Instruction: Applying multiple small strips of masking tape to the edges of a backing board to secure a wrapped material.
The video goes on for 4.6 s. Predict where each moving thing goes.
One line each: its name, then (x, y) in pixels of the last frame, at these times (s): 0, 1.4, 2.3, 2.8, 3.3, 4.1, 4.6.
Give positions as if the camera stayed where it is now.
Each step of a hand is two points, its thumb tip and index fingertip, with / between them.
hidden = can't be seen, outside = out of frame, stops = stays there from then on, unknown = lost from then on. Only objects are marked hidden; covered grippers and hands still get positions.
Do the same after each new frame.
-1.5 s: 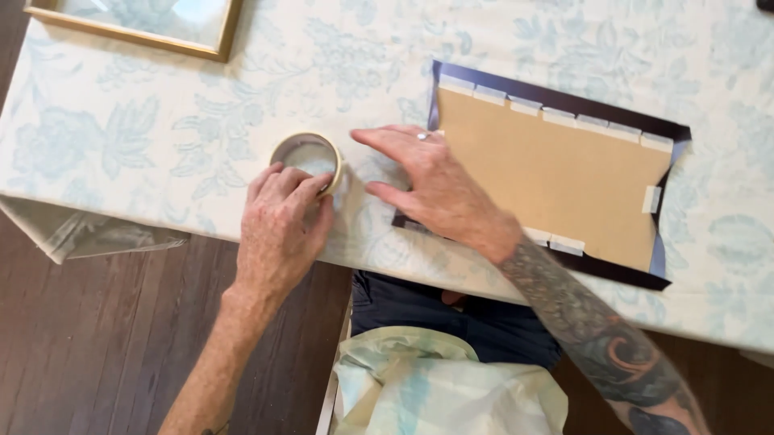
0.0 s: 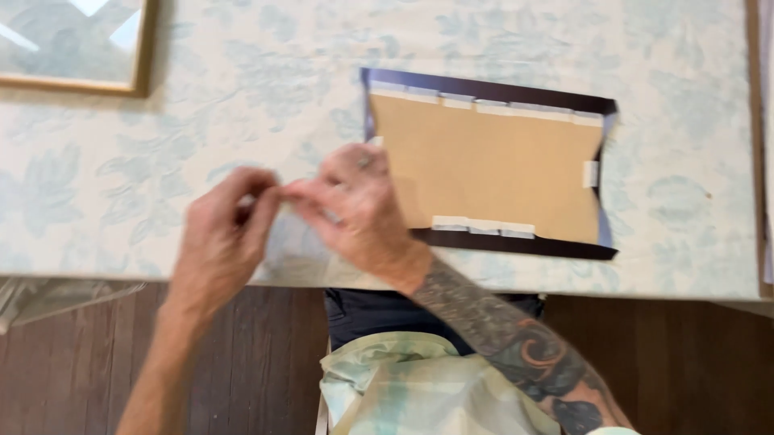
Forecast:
roll of masking tape: (246, 208) (235, 180) stops
left hand: (281, 195)/(283, 190) (423, 233)/(425, 214) (402, 223)/(410, 200) (417, 228)/(414, 203) (395, 223)/(416, 205) (407, 225)/(410, 225) (413, 224)/(414, 219)
right hand: (289, 198)/(291, 196) (432, 238)/(421, 217) (419, 231)/(427, 208) (417, 235)/(424, 208) (435, 228)/(424, 210) (428, 240)/(424, 220) (423, 222)/(431, 220)

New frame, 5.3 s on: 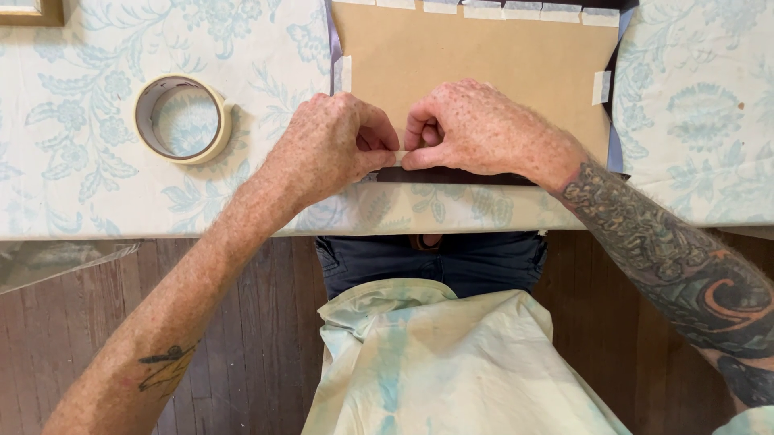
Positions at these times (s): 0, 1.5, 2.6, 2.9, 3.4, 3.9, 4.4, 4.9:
roll of masking tape: (183, 118) (183, 118) (183, 118) (183, 118) (183, 118) (183, 118) (183, 118) (201, 139)
left hand: (387, 157)/(391, 157) (378, 158)/(384, 152) (385, 156)/(386, 138) (387, 175)/(355, 121) (362, 103)/(377, 104) (414, 223)/(392, 148) (407, 221)/(390, 154) (242, 172)/(228, 133)
right hand: (409, 167)/(417, 159) (405, 163)/(419, 160) (403, 163)/(421, 150) (411, 169)/(419, 140) (436, 124)/(431, 131) (437, 175)/(412, 146) (438, 185)/(416, 161) (317, 136)/(291, 80)

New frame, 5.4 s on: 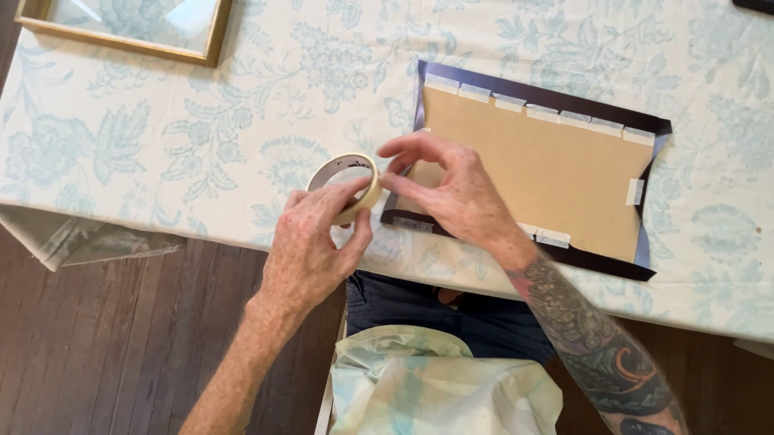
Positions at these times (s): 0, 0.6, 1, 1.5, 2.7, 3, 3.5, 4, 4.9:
roll of masking tape: (345, 187) (398, 201) (386, 200) (339, 212) (281, 167) stops
small strip of masking tape: hidden hidden hidden hidden (616, 264) (600, 253) (589, 249) (584, 249) (583, 251)
left hand: (368, 213)/(377, 176) (422, 211)/(431, 195) (421, 202)/(425, 194) (384, 203)/(387, 206) (625, 275)/(621, 247) (588, 245)/(611, 231) (572, 238)/(593, 224) (563, 238)/(589, 226) (562, 245)/(585, 223)
right hand: (378, 187)/(374, 153) (424, 206)/(431, 182) (427, 203)/(434, 183) (396, 206)/(398, 200) (621, 269)/(625, 262) (607, 258)/(617, 238) (591, 252)/(609, 239) (586, 254)/(605, 241) (592, 257)/(605, 240)

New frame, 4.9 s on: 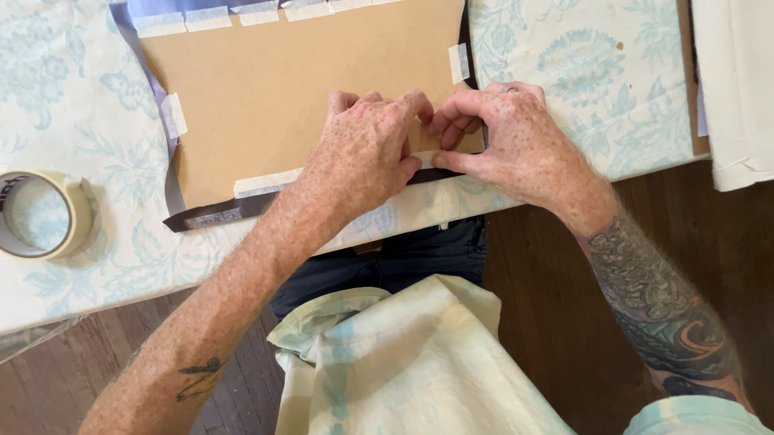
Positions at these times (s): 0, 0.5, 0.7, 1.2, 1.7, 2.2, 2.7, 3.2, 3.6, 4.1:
left hand: (409, 159)/(421, 124) (406, 166)/(408, 150) (412, 166)/(408, 157) (422, 154)/(410, 154) (406, 150)/(398, 160) (422, 154)/(402, 158) (423, 155)/(397, 161) (416, 156)/(409, 162) (413, 160)/(403, 163) (417, 166)/(405, 153)
right hand: (430, 165)/(435, 139) (435, 171)/(435, 149) (439, 165)/(440, 156) (429, 172)/(441, 162) (423, 171)/(451, 162) (427, 161)/(452, 158) (428, 162)/(451, 159) (428, 163)/(457, 158) (432, 166)/(451, 161) (438, 165)/(453, 164)

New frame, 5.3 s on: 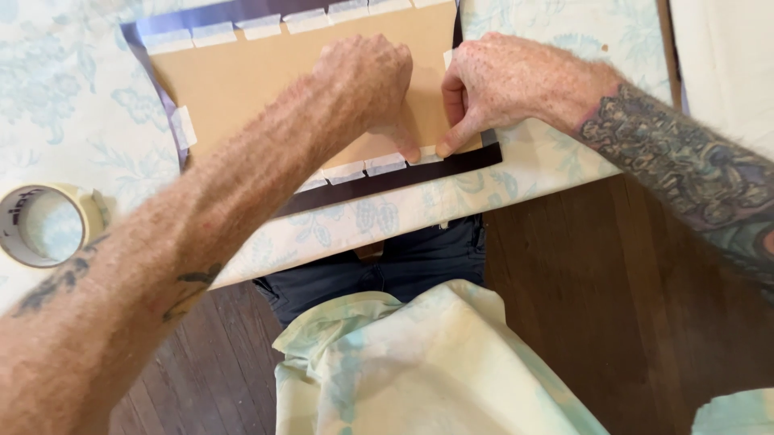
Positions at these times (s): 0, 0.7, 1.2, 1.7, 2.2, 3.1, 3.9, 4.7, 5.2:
roll of masking tape: (50, 225) (50, 225) (50, 225) (50, 225) (50, 225) (50, 225) (104, 258) (135, 265) (160, 271)
small strip of masking tape: (427, 155) (432, 146) (429, 143) (392, 152) stops
small strip of masking tape: hidden hidden hidden hidden hidden hidden hidden (228, 234) (249, 230)
left hand: (419, 171)/(382, 98) (438, 230)/(406, 136) (441, 236)/(401, 142) (432, 219)/(397, 141) (420, 216)/(387, 156) (385, 245)/(364, 211) (151, 288)/(105, 243) (210, 271)/(192, 221) (219, 266)/(222, 243)
right hand: (445, 158)/(465, 132) (472, 143)/(454, 134) (480, 169)/(443, 131) (480, 149)/(454, 121) (383, 148)/(409, 153) (401, 166)/(421, 168) (243, 232)/(200, 175) (255, 223)/(267, 203) (230, 252)/(223, 226)

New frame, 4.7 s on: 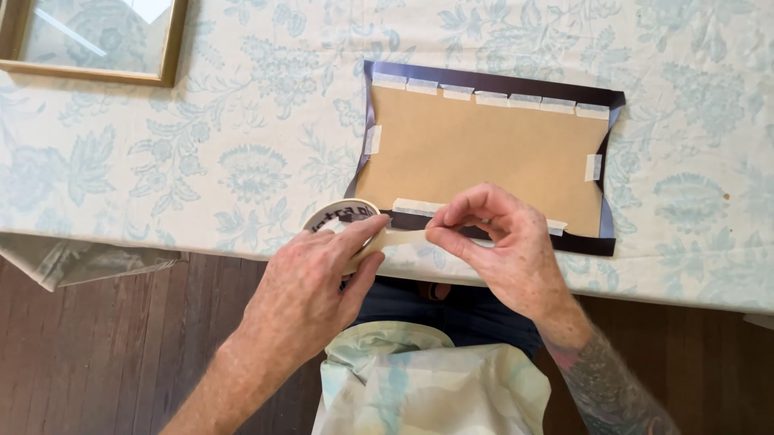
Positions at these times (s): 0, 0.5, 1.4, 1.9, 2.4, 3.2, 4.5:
roll of masking tape: (343, 233) (365, 244) (259, 252) (240, 174) (261, 183) stops
small strip of masking tape: (408, 237) (427, 240) (567, 253) (638, 260) (613, 251) (589, 235) (578, 235)
left hand: (380, 258)/(384, 218) (392, 257)/(400, 242) (281, 232)/(289, 242) (275, 180)/(258, 134) (624, 269)/(609, 244) (577, 230)/(578, 222) (562, 230)/(568, 221)
right hand: (428, 236)/(448, 226) (406, 250)/(412, 230) (367, 293)/(371, 274) (643, 270)/(649, 227) (625, 259)/(626, 251) (600, 236)/(610, 220) (590, 237)/(599, 216)

